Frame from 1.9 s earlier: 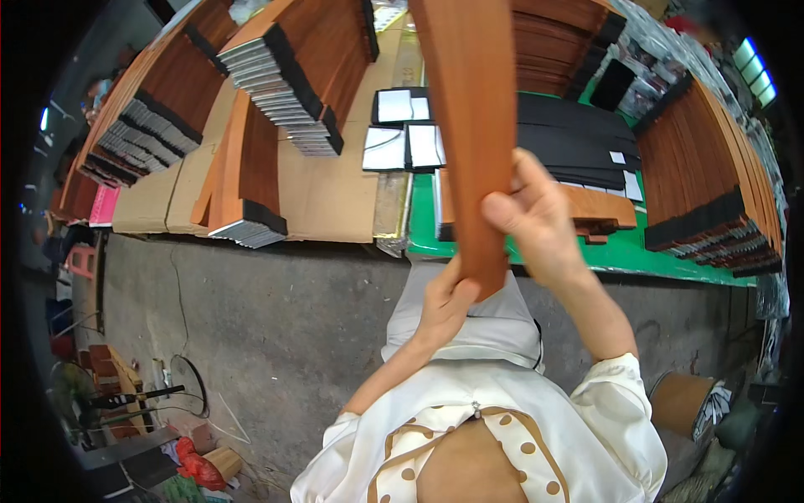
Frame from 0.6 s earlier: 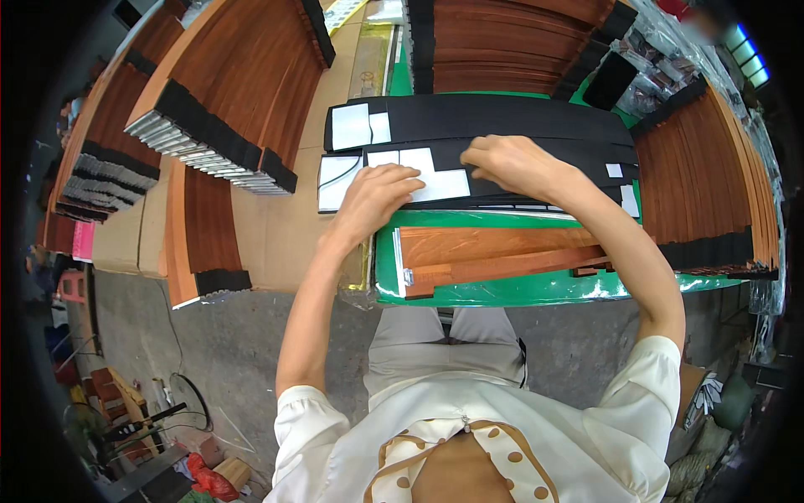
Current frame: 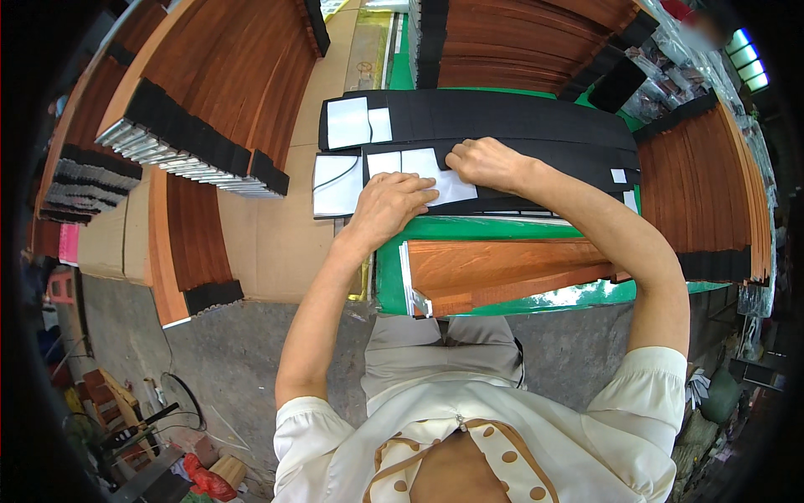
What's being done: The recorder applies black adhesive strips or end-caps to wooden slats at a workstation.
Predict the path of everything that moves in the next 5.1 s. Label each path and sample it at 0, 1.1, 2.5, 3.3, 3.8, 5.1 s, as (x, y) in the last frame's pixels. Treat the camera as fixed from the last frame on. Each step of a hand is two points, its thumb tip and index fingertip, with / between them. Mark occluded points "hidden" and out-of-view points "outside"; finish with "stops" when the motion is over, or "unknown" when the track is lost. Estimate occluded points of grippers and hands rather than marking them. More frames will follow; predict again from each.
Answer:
notched reddish wooden slat: (521, 284) (557, 256) (521, 252) (525, 256) (522, 257) (537, 292)
small black adhesive pad: (450, 158) (627, 322) (639, 248) (648, 253) (640, 247) hidden
left hand: (424, 210)/(434, 195) (580, 334)/(591, 300) (628, 259)/(627, 243) (631, 259)/(630, 246) (630, 265)/(641, 255) (394, 165)/(383, 142)
right hand: (463, 167)/(461, 161) (622, 324)/(630, 308) (640, 255)/(641, 242) (650, 254)/(652, 235) (649, 249)/(642, 236) (395, 115)/(392, 110)

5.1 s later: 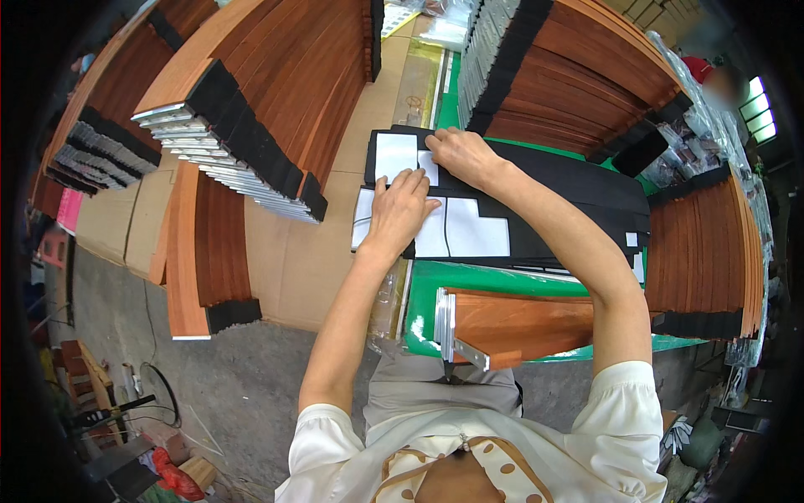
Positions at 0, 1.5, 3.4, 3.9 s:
notched reddish wooden slat: (553, 342) (609, 312) (594, 297) (599, 298)
small black adhesive pad: (426, 140) (519, 375) (495, 333) (501, 334)
left hand: (434, 206)/(426, 181) (503, 400)/(508, 365) (485, 346)/(480, 321) (479, 343)/(491, 331)
right hand: (440, 156)/(438, 150) (524, 382)/(527, 362) (504, 349)/(512, 329) (520, 347)/(526, 326)

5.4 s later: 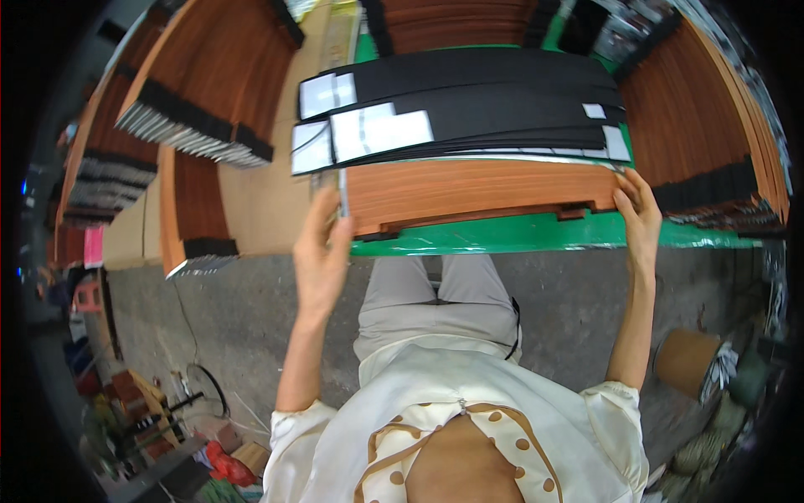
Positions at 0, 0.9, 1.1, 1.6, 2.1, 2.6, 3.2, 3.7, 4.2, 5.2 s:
notched reddish wooden slat: (484, 191) (499, 205) (495, 205) (517, 211) (530, 220) (508, 231) (500, 243) (508, 245) (505, 246) (100, 269)
bundle of reddish wooden slats: (484, 210) (482, 218) (475, 228) (485, 210) (493, 207) (493, 205) (494, 208) (498, 204) (500, 203) (123, 269)
left hand: (347, 218)/(330, 188) (329, 169)/(368, 196) (327, 176)/(364, 200) (329, 194)/(351, 176) (348, 206)/(357, 177) (350, 202)/(371, 164) (368, 205)/(378, 176) (350, 204)/(364, 173) (367, 206)/(380, 184) (182, 395)/(179, 364)
right hand: (617, 191)/(624, 169) (609, 155)/(575, 185) (600, 154)/(572, 186) (634, 177)/(597, 161) (631, 195)/(599, 167) (633, 192)/(600, 163) (629, 196)/(604, 168) (652, 195)/(625, 159) (637, 183)/(612, 161) (49, 203)/(72, 200)

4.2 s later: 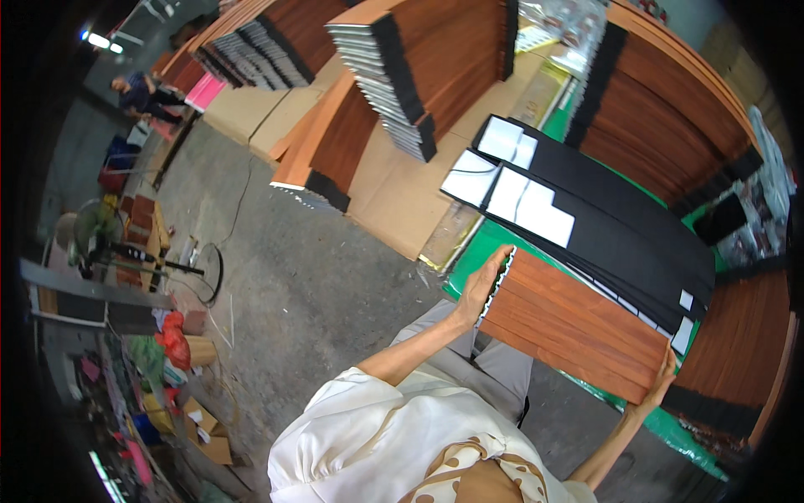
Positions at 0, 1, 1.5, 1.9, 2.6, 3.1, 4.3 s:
notched reddish wooden slat: (559, 362) (222, 132) (266, 67) (292, 71) (310, 82) (321, 87) (307, 84)
bundle of reddish wooden slats: (575, 324) (212, 130) (265, 68) (295, 71) (311, 82) (321, 88) (304, 88)
left hand: (488, 262)/(504, 248) (208, 281)/(226, 255) (191, 241)/(220, 223) (222, 202)/(253, 203) (252, 190)/(281, 198) (263, 205)/(286, 216) (240, 99)/(283, 127)
right hand: (678, 376)/(673, 346) (206, 31)/(229, 47) (295, 9)/(322, 29) (307, 22)/(344, 41) (320, 32)/(356, 50) (327, 31)/(360, 53) outside

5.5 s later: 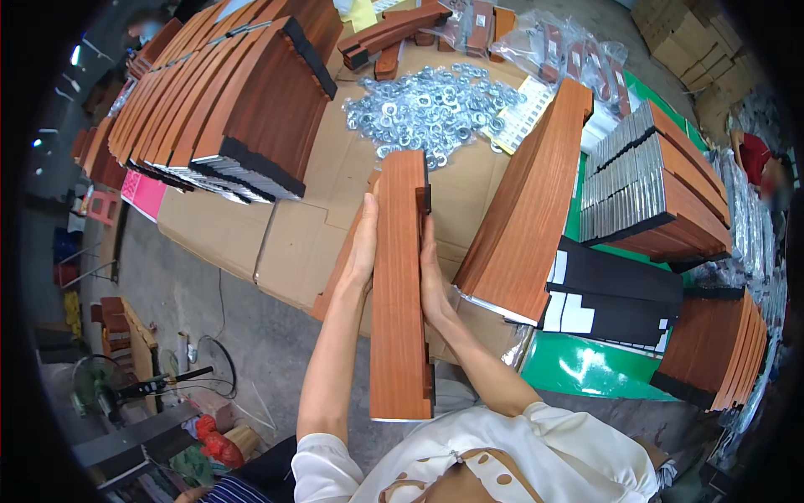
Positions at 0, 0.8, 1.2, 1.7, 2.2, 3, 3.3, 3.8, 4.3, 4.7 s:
notched reddish wooden slat: (400, 283) (404, 288) (429, 286) (440, 282) (431, 287) (389, 308) stops
bundle of reddish wooden slats: (400, 283) (401, 289) (415, 284) (422, 281) (418, 285) (391, 305) stops
notched reddish wooden slat: (342, 258) (342, 258) (342, 258) (342, 258) (342, 258) (361, 234) (345, 236) (238, 410) (380, 470) (514, 416)
right hand: (436, 244)/(433, 218) (440, 281)/(419, 282) (431, 316)/(415, 319) (412, 327)/(399, 335) (433, 341)/(419, 350) (469, 331)/(460, 327) (478, 333)/(469, 331) (501, 343)/(494, 341) (511, 406)/(501, 402) (546, 435)/(554, 421)

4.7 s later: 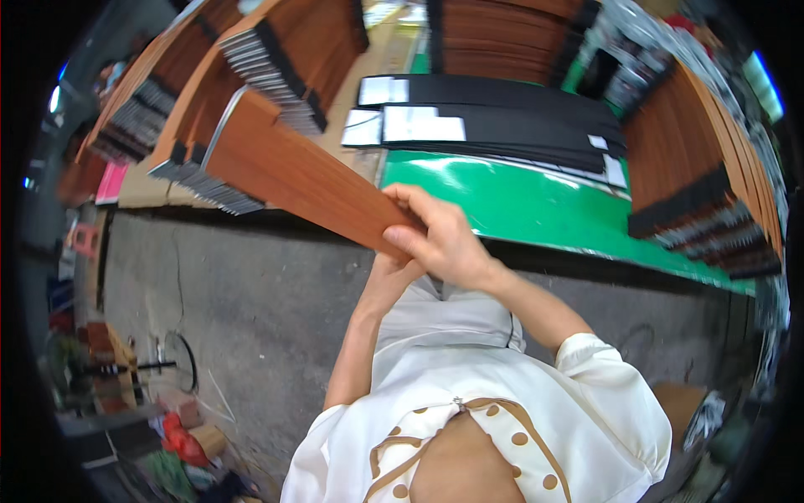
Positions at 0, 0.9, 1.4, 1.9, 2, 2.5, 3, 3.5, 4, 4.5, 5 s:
notched reddish wooden slat: (308, 182) (513, 190) (513, 197) (513, 197) (513, 197) (534, 192) (514, 197) (498, 198) (482, 203) stops
small black adhesive pad: hidden (456, 110) (451, 109) (454, 100) (456, 96) (486, 152) (570, 208) (594, 190) (583, 189) stops
left hand: (424, 260)/(417, 230) (436, 189)/(433, 163) (441, 152)/(448, 139) (442, 150)/(447, 138) (438, 144)/(441, 135) (474, 173)/(473, 163) (499, 200)/(511, 173) (531, 198)/(538, 179) (566, 199)/(564, 192) stops
right hand: (394, 239)/(386, 194) (528, 197)/(522, 176) (462, 124)/(462, 119) (465, 108)/(465, 109) (465, 102)/(464, 104) (495, 179)/(494, 162) (560, 230)/(559, 216) (591, 205)/(591, 193) (583, 201)/(581, 191) stops

